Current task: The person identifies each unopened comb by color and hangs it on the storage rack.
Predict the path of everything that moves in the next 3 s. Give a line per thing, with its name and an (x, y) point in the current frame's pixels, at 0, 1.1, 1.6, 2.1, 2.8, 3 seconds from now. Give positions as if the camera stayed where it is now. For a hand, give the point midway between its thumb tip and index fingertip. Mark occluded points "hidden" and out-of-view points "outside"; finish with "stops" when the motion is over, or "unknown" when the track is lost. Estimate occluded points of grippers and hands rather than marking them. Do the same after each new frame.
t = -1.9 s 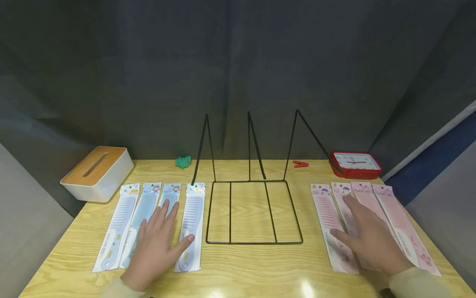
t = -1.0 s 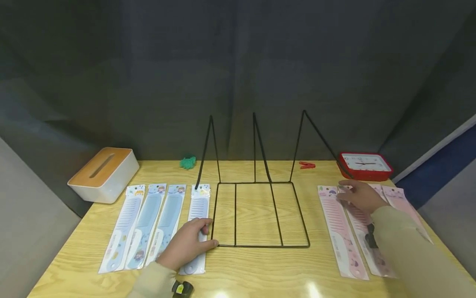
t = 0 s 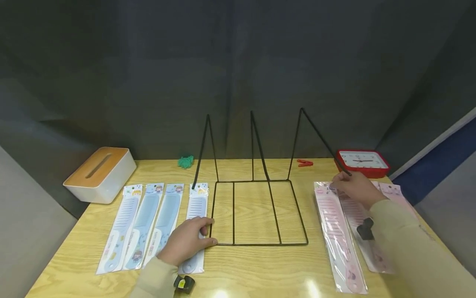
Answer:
packaged pink wide-tooth comb: hidden (261, 236) (258, 230) (259, 231) (253, 188) (251, 173)

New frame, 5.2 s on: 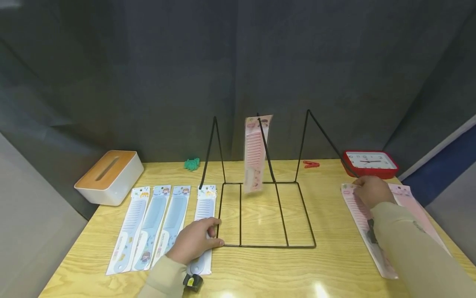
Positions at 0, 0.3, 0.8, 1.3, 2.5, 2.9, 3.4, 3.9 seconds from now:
packaged pink wide-tooth comb: (367, 228) (363, 228) hidden (290, 244) (272, 239) (272, 243) (257, 225) (254, 185)
right hand: (358, 188) (353, 179) (332, 172) (298, 183) (278, 184) (279, 185) (280, 174) (275, 148)

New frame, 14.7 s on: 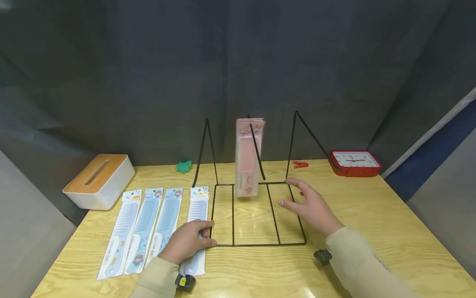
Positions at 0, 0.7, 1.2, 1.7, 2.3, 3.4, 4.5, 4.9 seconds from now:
packaged blue wide-tooth comb: (198, 216) (198, 216) (198, 216) (198, 216) (197, 230) (192, 244) (202, 241) (206, 196)
left hand: (223, 231) (223, 230) (221, 225) (202, 193) (202, 192) (192, 192) (194, 186) (203, 151)
right hand: (287, 187) (298, 218) unknown

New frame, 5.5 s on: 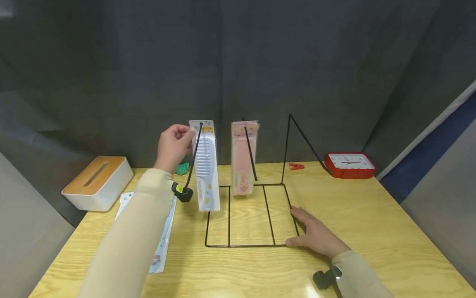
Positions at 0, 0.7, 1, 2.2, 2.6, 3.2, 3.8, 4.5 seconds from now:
packaged blue fine-tooth comb: (167, 229) (167, 229) (167, 229) (167, 234) (171, 242) (191, 220) (196, 227) (204, 207)
left hand: (201, 132) (177, 173) (179, 183) (182, 188) (186, 188) (187, 196) (195, 182) (199, 156)

